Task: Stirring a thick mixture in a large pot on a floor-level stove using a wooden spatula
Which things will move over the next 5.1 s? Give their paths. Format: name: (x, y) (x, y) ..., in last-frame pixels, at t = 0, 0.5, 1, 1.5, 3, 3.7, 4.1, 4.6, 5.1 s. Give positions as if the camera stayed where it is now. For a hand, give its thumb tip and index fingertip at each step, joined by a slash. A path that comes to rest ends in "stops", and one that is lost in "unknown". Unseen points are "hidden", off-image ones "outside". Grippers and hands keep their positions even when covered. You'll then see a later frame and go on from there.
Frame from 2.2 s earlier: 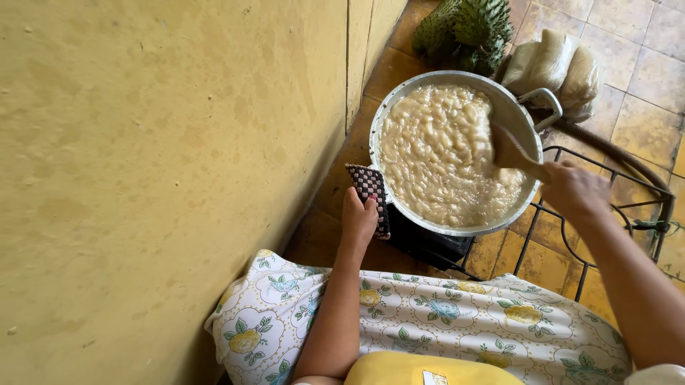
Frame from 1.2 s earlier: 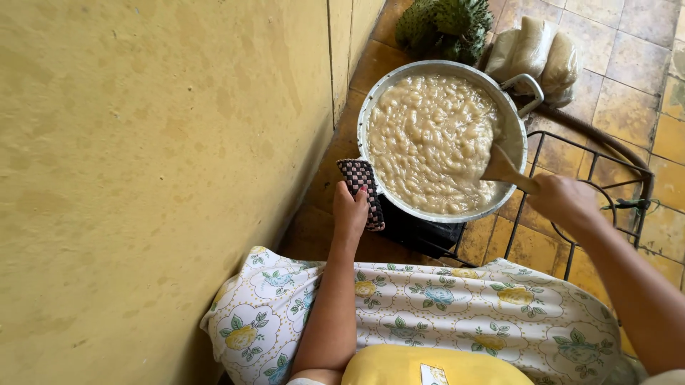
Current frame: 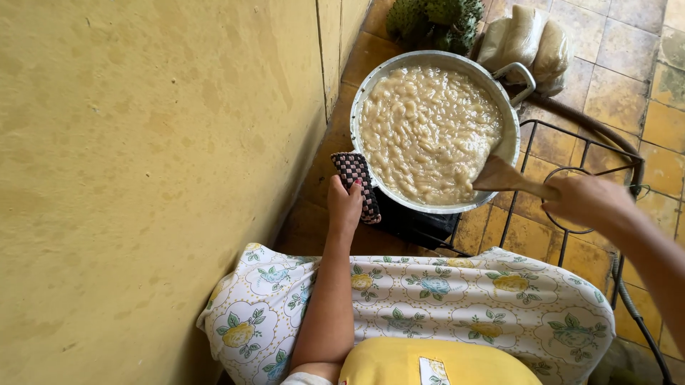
wooden spatula: (514, 181) (452, 170) (455, 141) (469, 140) (434, 155) (493, 146) (486, 199) (411, 177) (423, 138)
right hand: (545, 200)/(552, 202) (463, 192)/(476, 179) (472, 159)/(476, 159) (503, 167)/(502, 166) (434, 174)/(441, 168) (516, 169)/(508, 172) (536, 210)/(526, 214) (435, 203)/(439, 198) (437, 161)/(441, 157)

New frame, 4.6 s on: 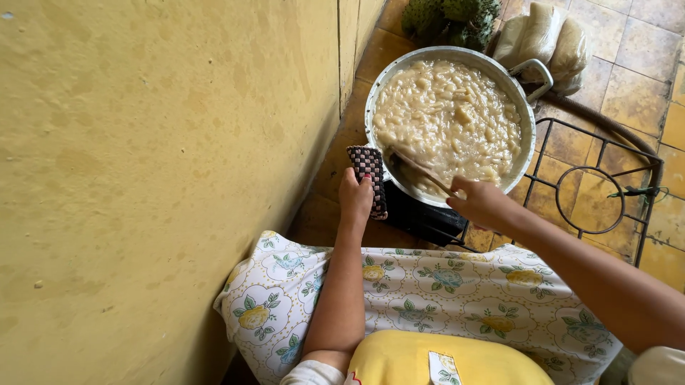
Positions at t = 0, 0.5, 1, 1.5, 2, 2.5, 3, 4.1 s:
wooden spatula: (426, 174) (438, 136) (508, 129) (545, 143) (484, 133) (544, 118) (520, 160) (563, 149)
right hand: (449, 200)/(453, 196) (451, 160)/(455, 156) (550, 155)/(546, 159) (584, 165)/(592, 169) (512, 149)/(510, 144) (599, 131)/(601, 130) (543, 182)/(547, 177) (610, 165)/(615, 172)

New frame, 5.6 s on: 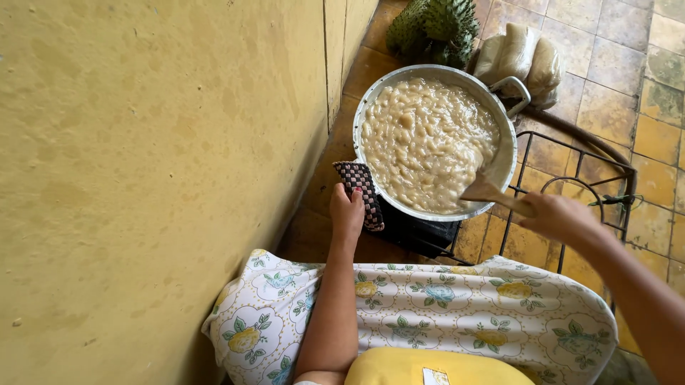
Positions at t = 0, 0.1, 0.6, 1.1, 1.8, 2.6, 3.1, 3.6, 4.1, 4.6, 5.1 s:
wooden spatula: (498, 196) (474, 192) (447, 150) (479, 149) (493, 207) (433, 157) (475, 140) (543, 158) (490, 150) (464, 141) (523, 162)
right hand: (522, 219)/(525, 214) (490, 215)/(497, 199) (471, 172)/(475, 174) (529, 181)/(519, 172) (540, 218)/(537, 215) (440, 180)/(446, 175) (493, 169)/(495, 165) (594, 175)/(603, 174) (511, 171)/(513, 165) (512, 149)/(515, 141) (560, 182)/(560, 187)

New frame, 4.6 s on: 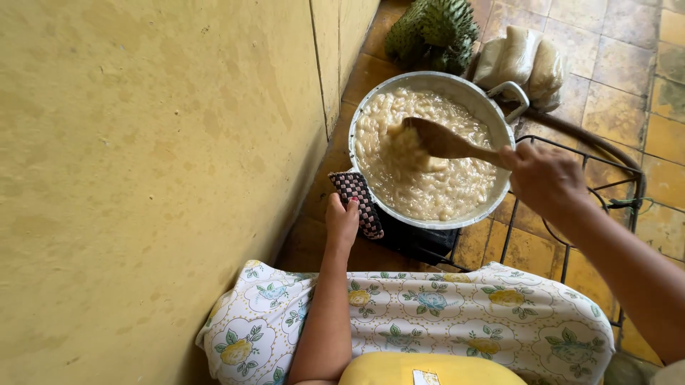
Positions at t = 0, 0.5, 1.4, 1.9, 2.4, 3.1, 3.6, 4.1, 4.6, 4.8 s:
wooden spatula: (462, 148) (525, 168) (485, 147) (501, 184) (450, 148) (497, 199) (435, 166) (476, 130) (531, 188) (505, 218)
right hand: (511, 156)/(515, 148) (564, 188)/(564, 193) (533, 158)/(546, 158) (525, 207)/(533, 206) (498, 161)/(500, 156) (531, 224)/(540, 222) (458, 191)/(457, 200) (512, 170)/(512, 188) (604, 191)/(599, 192) (578, 224)/(572, 225)

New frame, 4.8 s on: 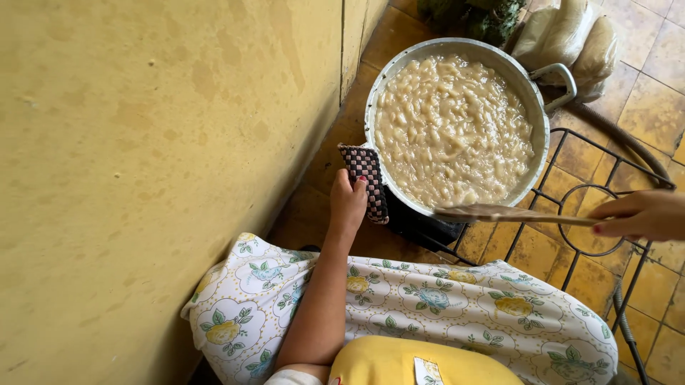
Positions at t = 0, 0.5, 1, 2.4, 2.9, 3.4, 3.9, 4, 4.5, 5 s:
wooden spatula: (519, 216) (426, 174) (482, 144) (485, 134) (554, 102) (487, 136) (548, 163) (527, 164) (476, 142) (573, 157)
right hand: (598, 232)/(590, 232) (448, 216)/(453, 214) (499, 175)/(487, 179) (523, 152)/(526, 137) (603, 123)/(607, 118) (540, 150)/(538, 134) (585, 187)/(595, 193) (554, 188)/(564, 196) (515, 161)/(517, 159) (619, 183)/(633, 194)

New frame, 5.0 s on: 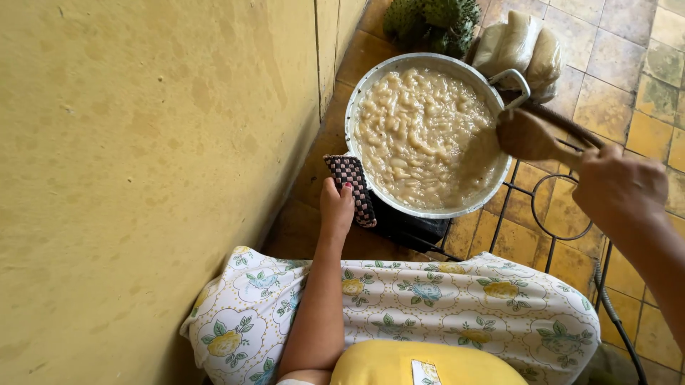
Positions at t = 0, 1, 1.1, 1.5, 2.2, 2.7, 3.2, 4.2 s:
wooden spatula: (544, 147) (458, 144) (473, 138) (488, 154) (488, 136) (459, 137) (515, 151) (529, 125)
right hand: (587, 167)/(601, 175) (480, 165)/(471, 177) (493, 164)/(484, 182) (527, 175)/(534, 185) (508, 156)/(511, 147) (498, 145)/(498, 135) (543, 167)/(553, 178) (567, 142)/(582, 136)

